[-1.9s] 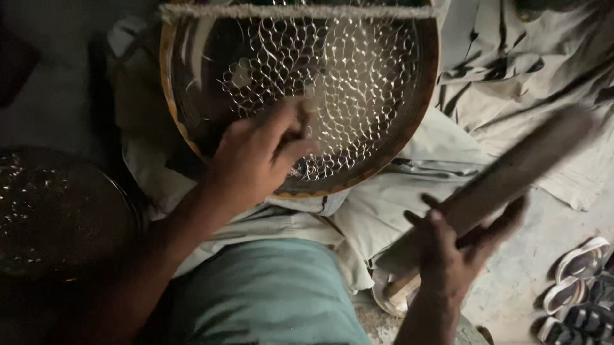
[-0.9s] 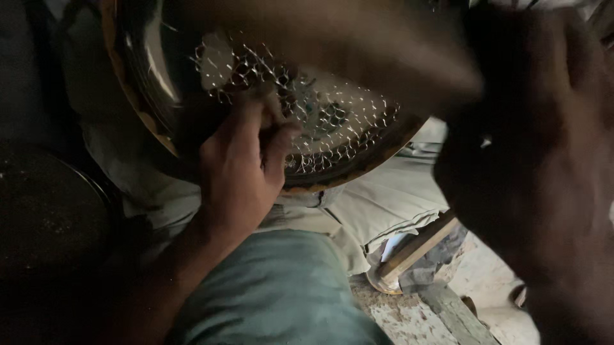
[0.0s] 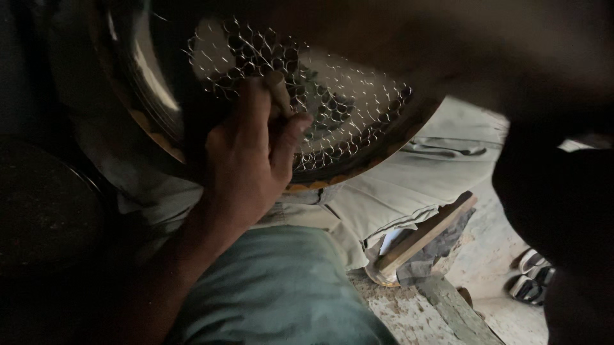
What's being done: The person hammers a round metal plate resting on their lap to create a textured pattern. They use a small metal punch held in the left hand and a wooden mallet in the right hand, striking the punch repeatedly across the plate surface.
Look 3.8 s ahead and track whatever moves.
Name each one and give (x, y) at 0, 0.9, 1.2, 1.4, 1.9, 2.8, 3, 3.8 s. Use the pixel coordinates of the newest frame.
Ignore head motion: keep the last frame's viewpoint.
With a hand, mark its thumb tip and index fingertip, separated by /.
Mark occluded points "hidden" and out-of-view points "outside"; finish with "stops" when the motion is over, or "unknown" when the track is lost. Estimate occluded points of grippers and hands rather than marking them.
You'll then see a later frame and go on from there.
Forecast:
wooden mallet stick: (460, 48) (452, 195) (477, 154) (486, 114) (414, 73) (491, 84) (513, 120) (427, 196)
small metal punch: (279, 96) (383, 155) (356, 118) (328, 102) (293, 89) (324, 89) (350, 111) (375, 142)
left hand: (308, 117)/(285, 102) (355, 144)/(369, 145) (341, 114)/(355, 110) (324, 126)/(323, 102) (309, 115)/(288, 91) (332, 120)/(324, 93) (334, 124)/(341, 111) (346, 143)/(355, 137)
right hand: (476, 93)/(470, 11) (429, 194)/(455, 175) (456, 176)/(487, 151) (499, 149)/(499, 114) (499, 121)/(490, 74) (515, 136)/(518, 88) (490, 163)/(507, 130) (409, 212)/(439, 194)

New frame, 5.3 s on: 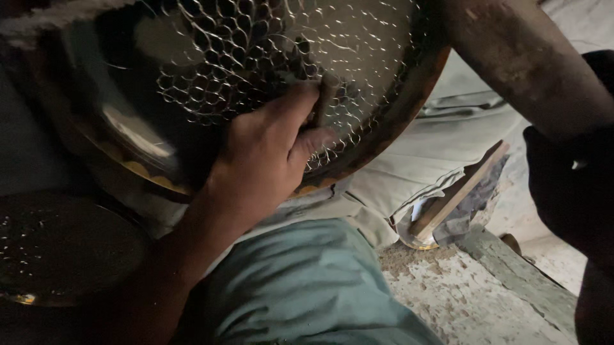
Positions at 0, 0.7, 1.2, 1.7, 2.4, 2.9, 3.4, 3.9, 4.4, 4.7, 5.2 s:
wooden mallet stick: (532, 77) (453, 98) (476, 156) (417, 212) (454, 140) outside (287, 54) outside (394, 20) (580, 46) (450, 149)
small metal punch: (318, 105) (337, 117) (370, 143) (374, 196) (359, 131) (281, 115) (242, 145) (232, 144) (274, 110) (308, 110) (365, 133)
left hand: (335, 135)/(325, 89) (341, 149)/(329, 118) (348, 164)/(354, 149) (348, 178)/(363, 185) (328, 150)/(342, 133) (299, 142)/(272, 95) (274, 153)/(245, 148) (265, 147)/(215, 132) (289, 138)/(264, 112) (309, 132)/(312, 99) (336, 153)/(349, 146)
right hand: (483, 95)/(489, 35) (509, 122)/(514, 79) (461, 183)/(491, 161) (397, 220)/(432, 205) (436, 176)/(472, 137) (544, 64)/(490, 8) outside outside (560, 47)/outside (495, 153)/(558, 97) (469, 167)/(499, 138)

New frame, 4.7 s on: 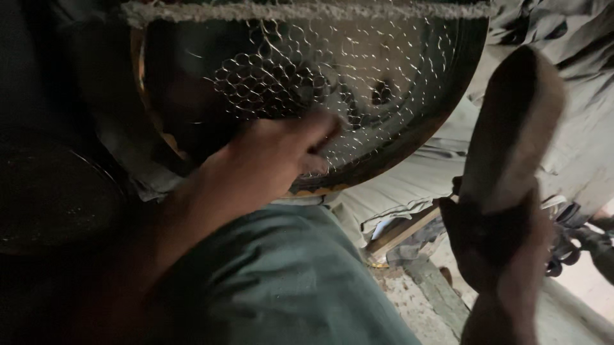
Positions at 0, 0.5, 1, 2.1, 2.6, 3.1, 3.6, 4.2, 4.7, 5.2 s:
wooden mallet stick: (508, 149) (416, 191) (443, 133) (343, 70) (399, 99) (463, 186) (470, 206) (429, 173) (383, 106) (386, 121)
small metal punch: (326, 137) (361, 164) (323, 136) (247, 143) (280, 131) (321, 136) (350, 176) (327, 150) (280, 133) (263, 140)
left hand: (323, 154)/(331, 129) (336, 173)/(347, 170) (302, 146)/(324, 124) (279, 155)/(242, 128) (296, 156)/(283, 117) (321, 152)/(329, 124) (326, 204)/(353, 167) (304, 154)/(328, 138) (293, 159)/(280, 124) (287, 159)/(269, 127)
right hand: (446, 202)/(491, 176) (426, 207)/(451, 192) (450, 185)/(457, 146) (417, 134)/(411, 81) (447, 163)/(449, 123) (420, 220)/(455, 200) (405, 226)/(441, 216) (422, 202)/(448, 173) (441, 161)/(438, 125) (450, 153)/(453, 115)

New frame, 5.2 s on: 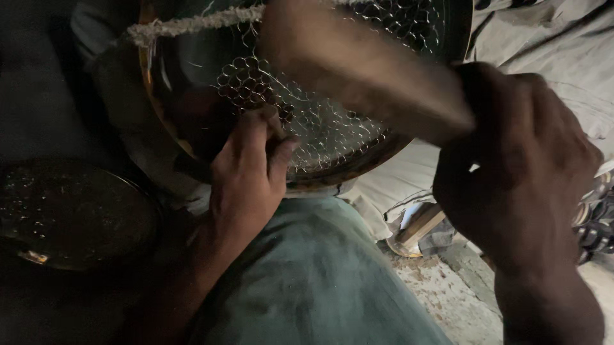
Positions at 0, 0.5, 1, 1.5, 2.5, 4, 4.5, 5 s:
wooden mallet stick: (393, 86) (376, 69) (455, 108) (409, 174) (437, 166) (469, 104) (400, 119) (455, 181)
small metal punch: (275, 126) (266, 127) (306, 123) (343, 142) (344, 150) (266, 131) (306, 130) (361, 162)
left hand: (301, 142)/(280, 112) (294, 141)/(275, 128) (314, 146)/(304, 115) (321, 155)/(332, 139) (320, 155)/(330, 150) (293, 144)/(272, 121) (312, 146)/(300, 130) (349, 197)/(344, 159)
right hand: (466, 108)/(461, 66) (438, 122)/(441, 68) (463, 153)/(467, 114) (424, 199)/(445, 171) (402, 198)/(436, 174) (446, 132)/(455, 65) (460, 152)/(445, 120) (408, 210)/(425, 184)

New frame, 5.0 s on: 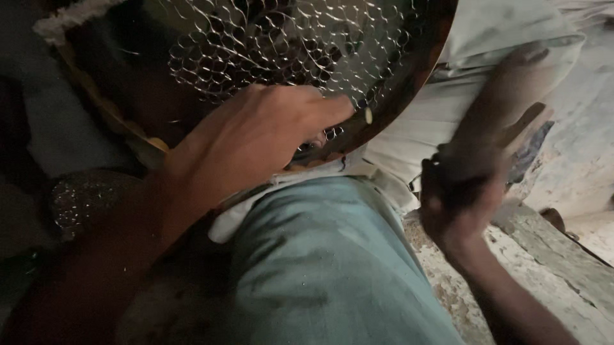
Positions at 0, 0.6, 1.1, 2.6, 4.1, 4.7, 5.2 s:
wooden mallet stick: (489, 125) (470, 142) (530, 45) (281, 24) (420, 65) (247, 13) (220, 52)
small metal punch: (353, 120) (357, 111) (312, 88) (237, 109) (298, 64) (218, 114) (215, 136)
left hand: (344, 164)/(333, 120) (315, 109)/(344, 98) (300, 104)/(305, 79) (267, 113)/(245, 113) (278, 100)/(292, 71) (252, 127)/(216, 118) (246, 129)/(209, 123)
right hand: (432, 169)/(448, 134) (443, 148)/(466, 117) (483, 99)/(467, 65) (461, 27)/outside (479, 96)/(455, 56) outside outside

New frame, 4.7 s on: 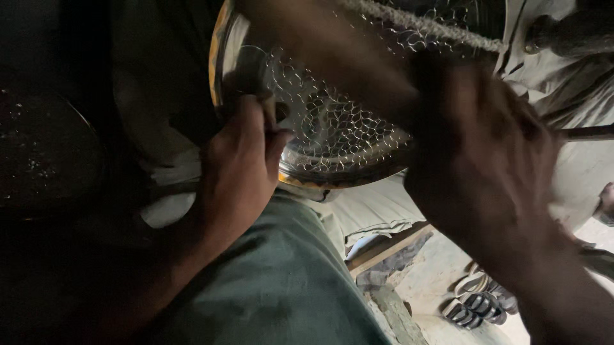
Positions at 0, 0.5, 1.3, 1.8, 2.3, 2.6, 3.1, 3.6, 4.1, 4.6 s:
wooden mallet stick: (360, 67) (342, 80) (394, 86) (429, 159) (433, 144) (396, 89) (371, 112) (357, 95) (451, 115) (485, 204)
small metal punch: (270, 111) (258, 126) (291, 112) (345, 122) (341, 114) (295, 101) (260, 125) (264, 128) (305, 87) (368, 134)
left hand: (290, 136)/(267, 113) (286, 135)/(260, 114) (303, 137)/(289, 109) (324, 127)/(348, 107) (317, 121)/(322, 129) (299, 135)/(293, 95) (288, 133)/(259, 114) (293, 134)/(264, 114) (319, 118)/(311, 68) (331, 128)/(369, 117)
right hand: (457, 120)/(439, 81) (452, 104)/(427, 64) (469, 138)/(450, 116) (456, 187)/(470, 155) (439, 185)/(447, 147) (457, 144)/(459, 88) (454, 152)/(454, 76) (464, 137)/(455, 78) (475, 163)/(486, 119) (426, 224)/(479, 194)

